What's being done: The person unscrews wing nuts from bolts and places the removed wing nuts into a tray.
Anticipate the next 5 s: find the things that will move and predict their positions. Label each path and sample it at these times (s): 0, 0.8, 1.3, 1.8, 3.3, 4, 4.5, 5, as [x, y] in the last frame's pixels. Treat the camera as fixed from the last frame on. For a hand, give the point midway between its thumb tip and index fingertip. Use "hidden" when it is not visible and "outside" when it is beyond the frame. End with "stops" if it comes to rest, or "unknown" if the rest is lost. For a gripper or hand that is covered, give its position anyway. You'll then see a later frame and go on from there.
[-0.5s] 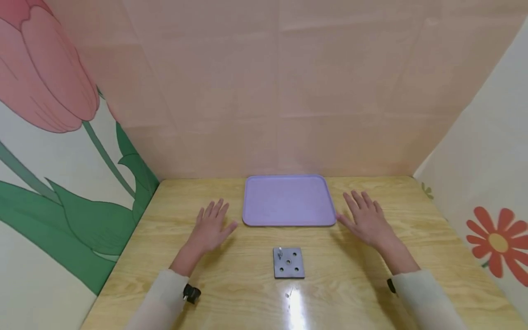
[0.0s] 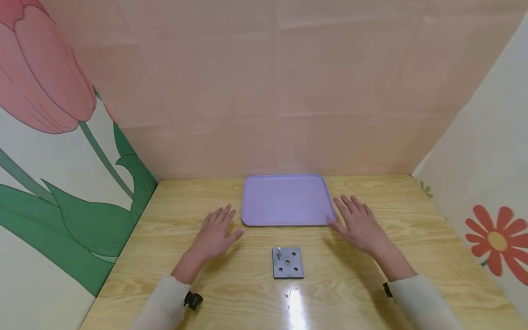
left hand: [248, 220] [260, 231] [267, 240] [274, 248] [285, 261] stops
right hand: [343, 211] [331, 217] [325, 222] [318, 227] [303, 258] [299, 263] [299, 263] [302, 267]

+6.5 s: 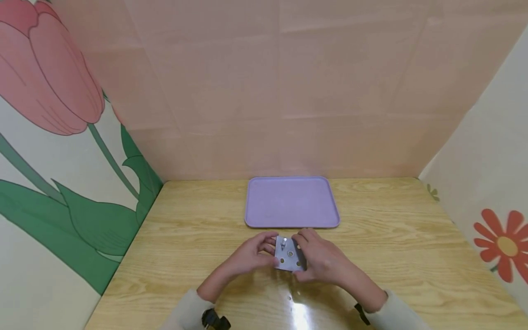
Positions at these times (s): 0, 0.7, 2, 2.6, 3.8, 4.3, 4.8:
right hand: [303, 256] [303, 256] [303, 255] [302, 256] [296, 246] stops

